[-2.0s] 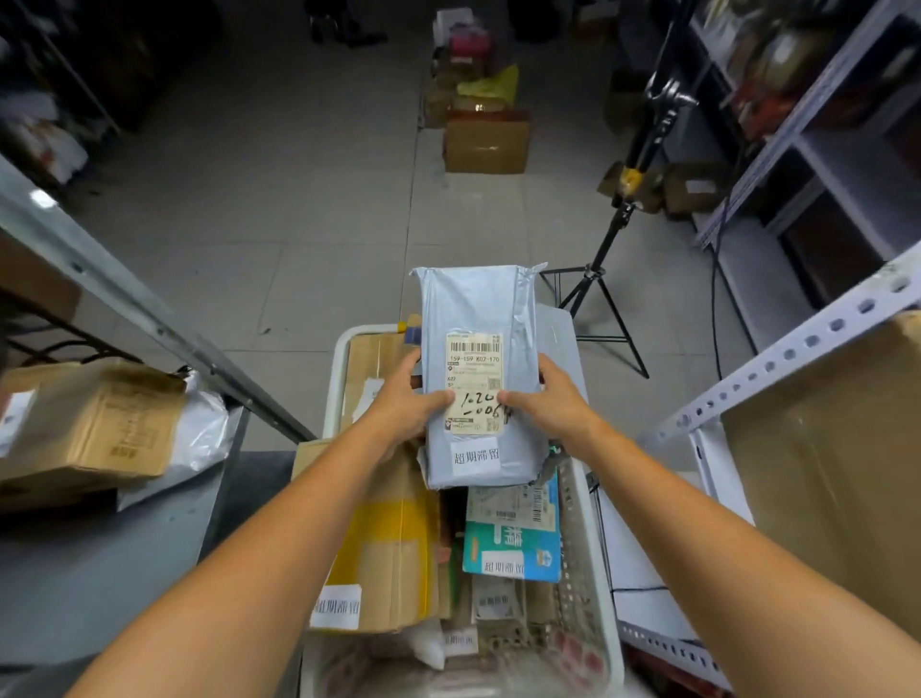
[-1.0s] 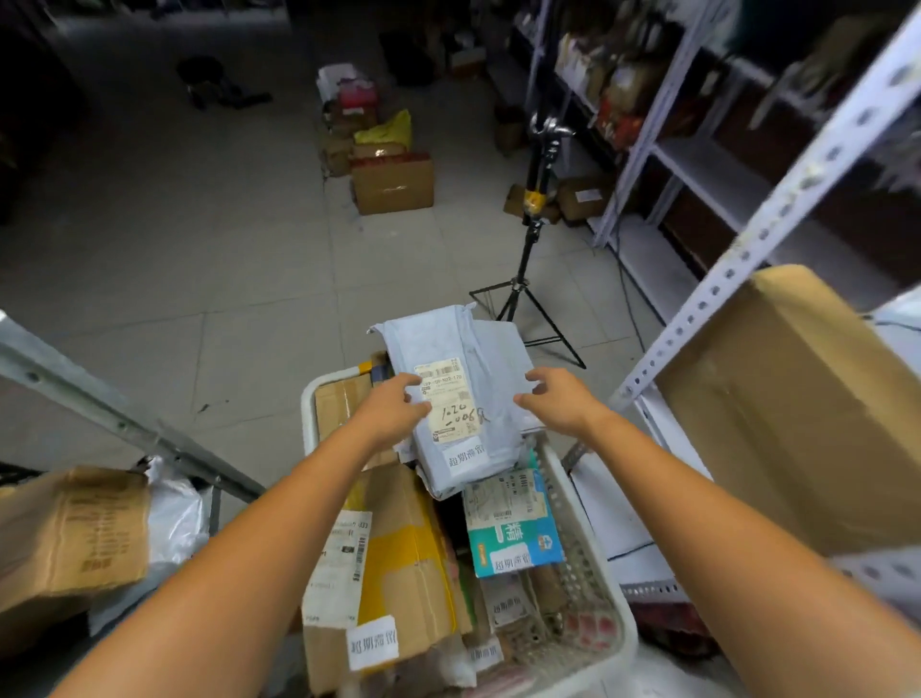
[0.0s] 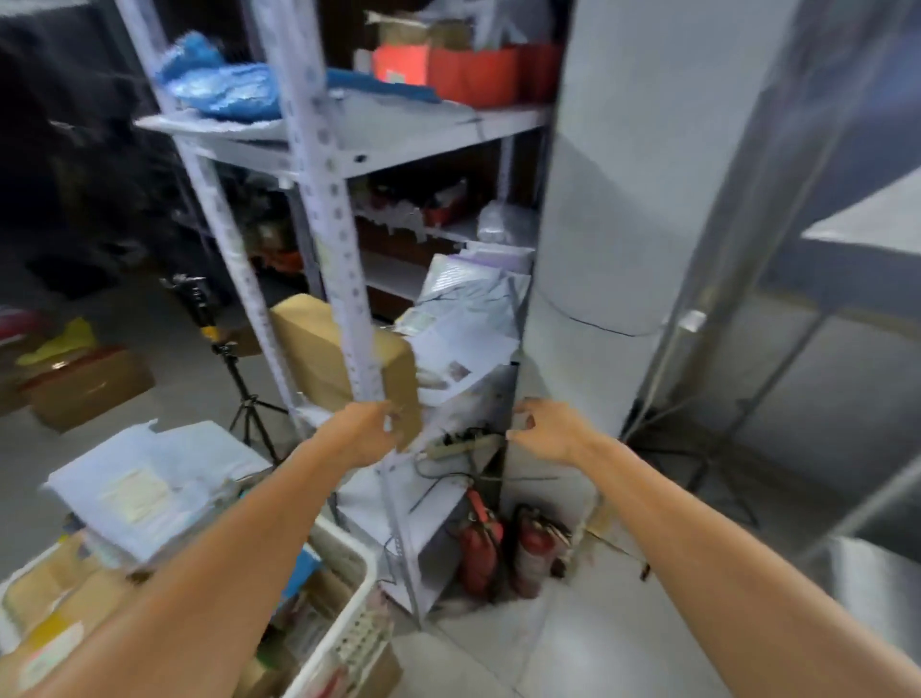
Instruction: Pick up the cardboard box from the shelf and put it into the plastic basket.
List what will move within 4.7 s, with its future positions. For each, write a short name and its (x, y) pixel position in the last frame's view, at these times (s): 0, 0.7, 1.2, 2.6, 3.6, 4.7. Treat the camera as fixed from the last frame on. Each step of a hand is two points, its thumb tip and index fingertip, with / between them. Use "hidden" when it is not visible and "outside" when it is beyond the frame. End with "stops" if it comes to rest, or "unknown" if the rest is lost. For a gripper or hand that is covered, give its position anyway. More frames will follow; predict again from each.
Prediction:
left hand: (401, 429)/(399, 411) (705, 434)/(707, 422) (869, 510)/(873, 501) outside outside outside
right hand: (507, 433)/(515, 412) (840, 503)/(862, 504) outside outside outside outside

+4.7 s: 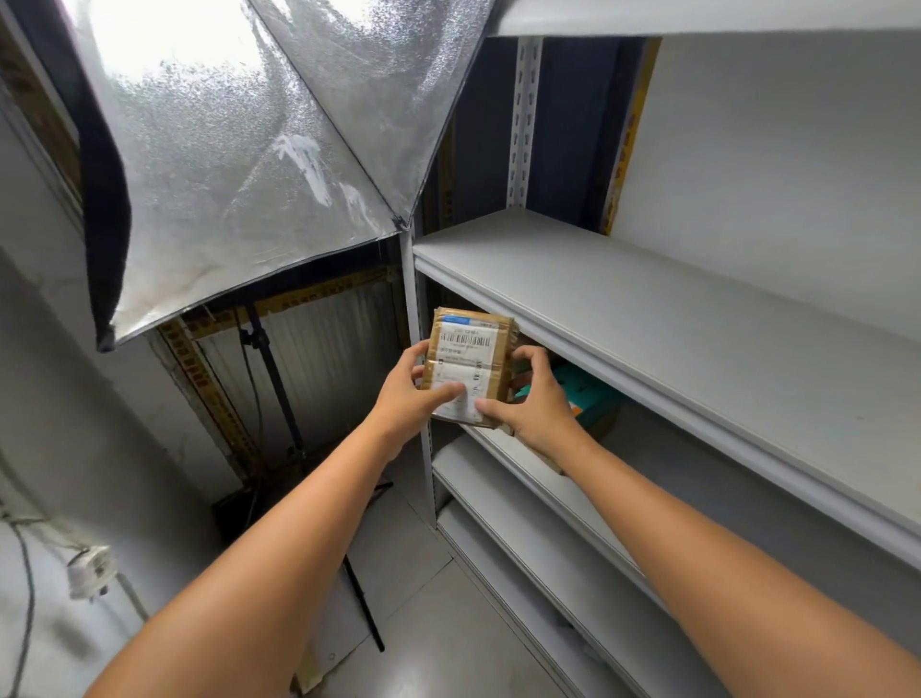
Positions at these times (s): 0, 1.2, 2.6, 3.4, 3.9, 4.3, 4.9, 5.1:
small cardboard box with blue-and-white label: (469, 367) (616, 487) (726, 571) (734, 567) stops
teal box: (583, 393) (583, 393) (583, 393) (560, 393) (558, 396) (568, 422) (535, 525) (467, 596)
left hand: (462, 388)/(437, 339) (599, 503)/(591, 454) (664, 542)/(655, 522) (533, 409)/(517, 387) (538, 417)/(525, 397) (543, 460)/(532, 428) (505, 578)/(464, 514) (447, 642)/(394, 565)
right hand: (479, 407)/(510, 358) (631, 510)/(658, 479) (726, 567)/(744, 553) (573, 415)/(599, 408) (561, 420)/(592, 402) (570, 467)/(595, 439) (542, 582)/(546, 492) (489, 631)/(489, 519)

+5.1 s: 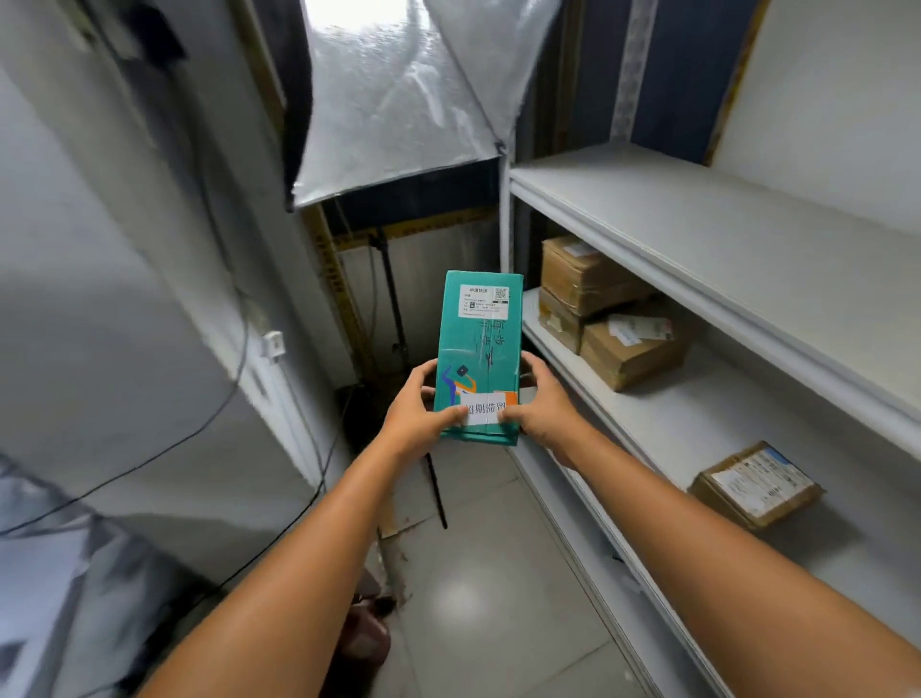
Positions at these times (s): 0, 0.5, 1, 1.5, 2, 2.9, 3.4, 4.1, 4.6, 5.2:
teal box: (479, 355) (360, 464) (205, 656) outside hidden hidden hidden hidden hidden hidden
left hand: (469, 410)/(444, 361) (337, 520)/(300, 467) outside outside unknown
right hand: (500, 415)/(517, 351) (378, 514)/(396, 438) outside/(245, 589) outside unknown

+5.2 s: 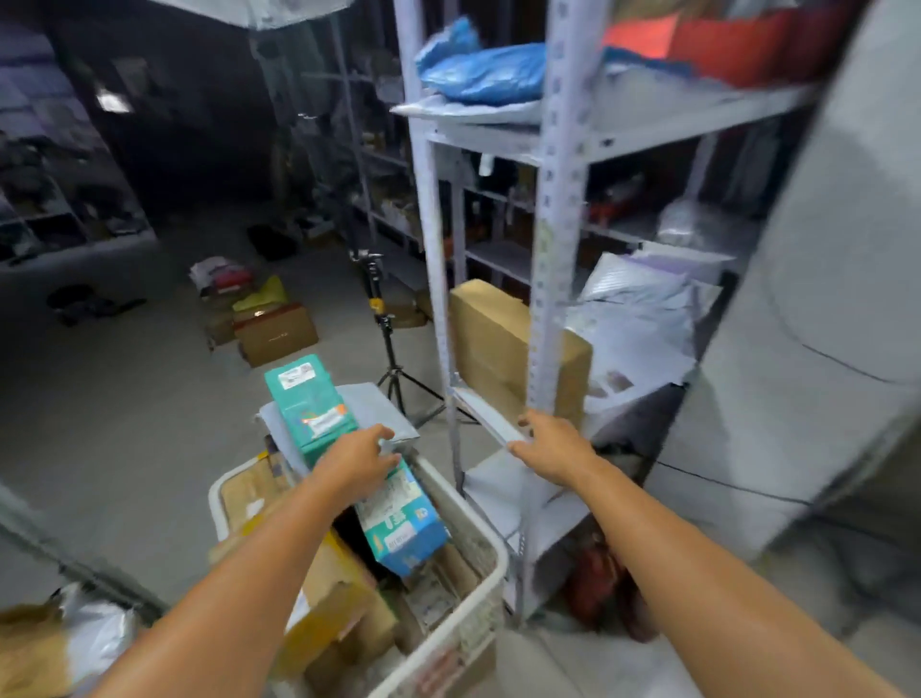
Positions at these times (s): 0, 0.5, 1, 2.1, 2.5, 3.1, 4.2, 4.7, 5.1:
left hand: (396, 455)/(390, 433) (708, 472)/(700, 449) outside outside outside outside outside outside outside
right hand: (511, 439)/(518, 420) (862, 535)/(865, 511) outside outside outside outside outside outside outside

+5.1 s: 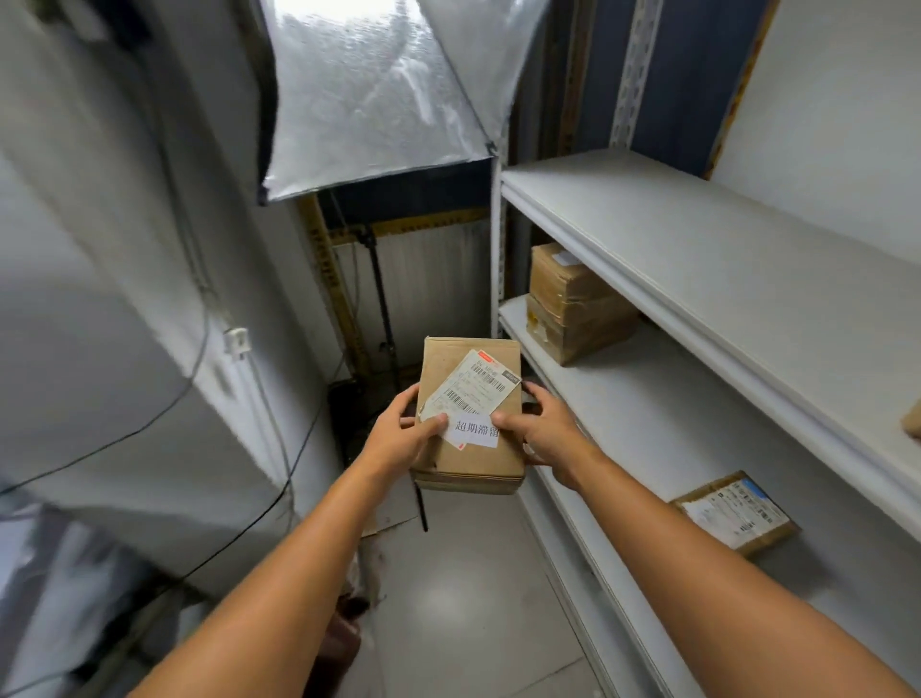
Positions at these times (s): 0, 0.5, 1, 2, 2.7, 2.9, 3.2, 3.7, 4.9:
cardboard box with diagonal label: (471, 412) (321, 581) outside hidden hidden hidden hidden hidden hidden
left hand: (447, 417)/(424, 384) (300, 571)/(253, 525) outside unknown
right hand: (494, 420)/(521, 383) (364, 557)/(387, 482) outside unknown

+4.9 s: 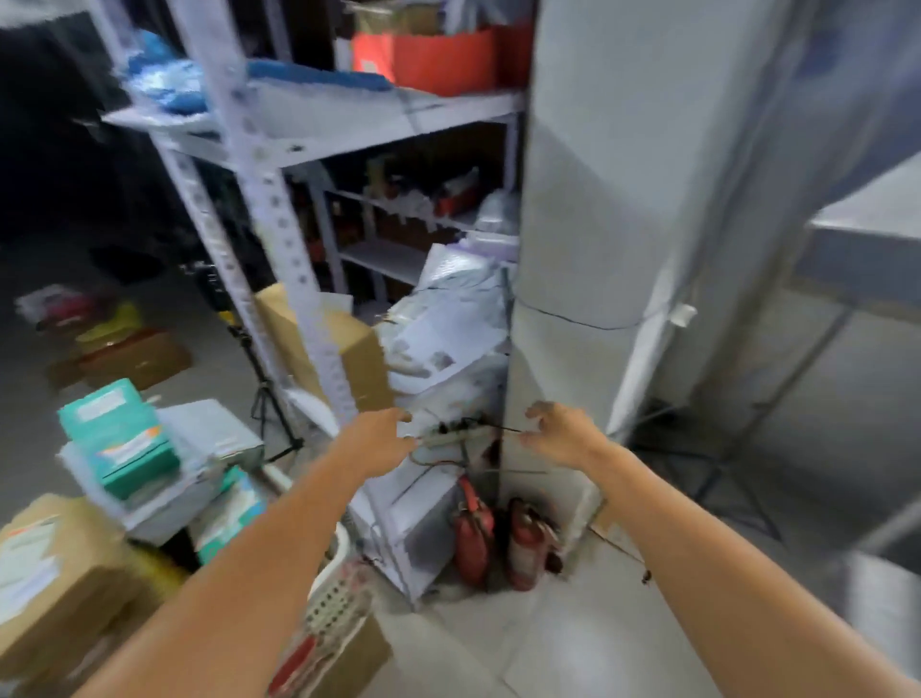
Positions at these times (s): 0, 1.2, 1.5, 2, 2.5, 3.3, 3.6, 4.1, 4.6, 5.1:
left hand: (417, 437)/(409, 415) (877, 468)/(880, 458) outside outside outside outside outside outside outside (901, 428)/(882, 391)
right hand: (519, 435)/(527, 417) outside outside outside outside outside outside outside outside outside

